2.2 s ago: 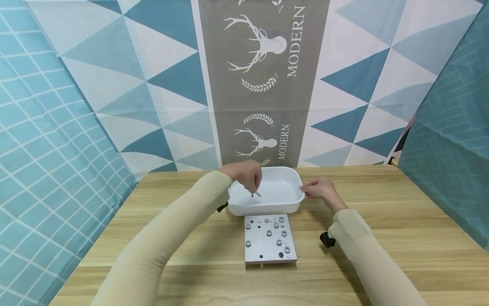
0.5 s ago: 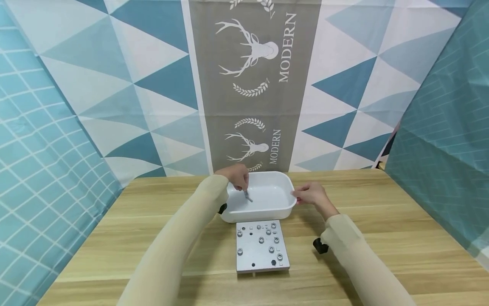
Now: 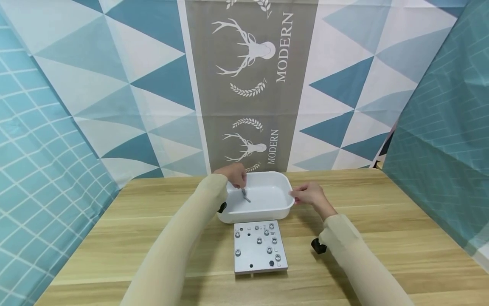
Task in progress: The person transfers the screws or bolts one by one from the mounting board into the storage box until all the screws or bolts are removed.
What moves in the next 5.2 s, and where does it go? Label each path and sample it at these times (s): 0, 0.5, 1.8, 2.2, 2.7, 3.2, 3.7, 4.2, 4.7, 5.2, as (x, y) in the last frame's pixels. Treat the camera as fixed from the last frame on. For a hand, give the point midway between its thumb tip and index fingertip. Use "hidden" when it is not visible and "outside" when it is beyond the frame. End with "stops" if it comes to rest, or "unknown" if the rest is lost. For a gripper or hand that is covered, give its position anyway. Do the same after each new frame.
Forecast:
left hand: (237, 186) (237, 188) (237, 192) (245, 198) (248, 218) (254, 240) (256, 245) stops

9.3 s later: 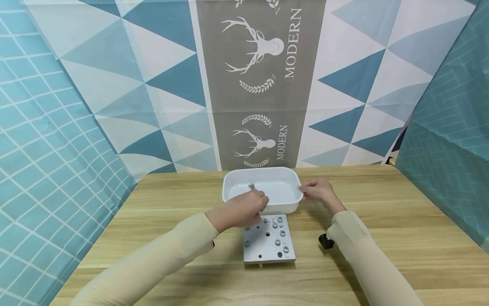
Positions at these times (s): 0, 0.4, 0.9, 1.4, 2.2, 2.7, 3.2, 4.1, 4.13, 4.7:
left hand: (253, 214) (250, 203) (251, 194) (251, 184) (248, 179) (246, 176) (246, 176) (255, 180) stops

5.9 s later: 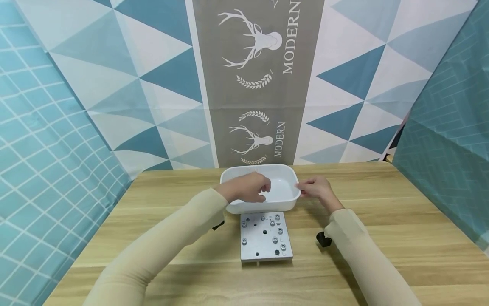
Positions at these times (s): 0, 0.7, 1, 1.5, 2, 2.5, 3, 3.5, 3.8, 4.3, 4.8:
left hand: (262, 197) (257, 218) (259, 220) (263, 219) (264, 219) (264, 219) (263, 218) (262, 218) (260, 215) (258, 212) (257, 210)

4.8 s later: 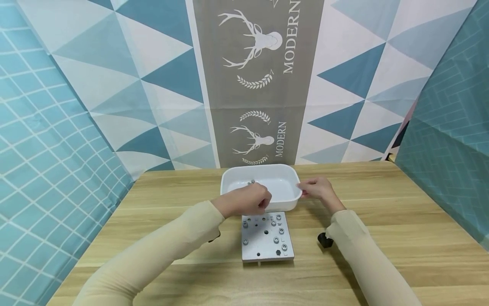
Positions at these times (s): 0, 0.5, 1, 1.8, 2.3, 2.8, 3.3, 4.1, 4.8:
small silver bolt: hidden hidden (249, 199) (250, 187) (249, 181) (248, 182) (261, 194) stops
left hand: (258, 210) (252, 204) (249, 196) (249, 185) (245, 177) (243, 178) (245, 180) (252, 188) (262, 207)

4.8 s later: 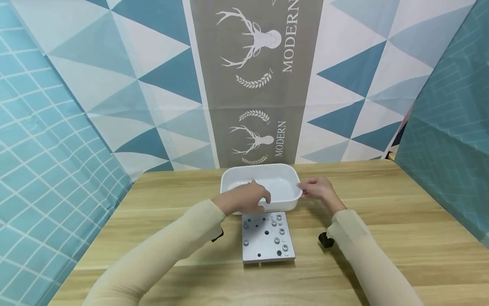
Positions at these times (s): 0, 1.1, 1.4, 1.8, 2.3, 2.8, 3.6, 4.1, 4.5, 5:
black hex bolt: (279, 252) (279, 252) (279, 251) (280, 252) hidden hidden hidden hidden (273, 243) hidden
left hand: (262, 208) (276, 249) (276, 257) (276, 256) (275, 254) (275, 256) (274, 251) (271, 248) (267, 244) (260, 226)

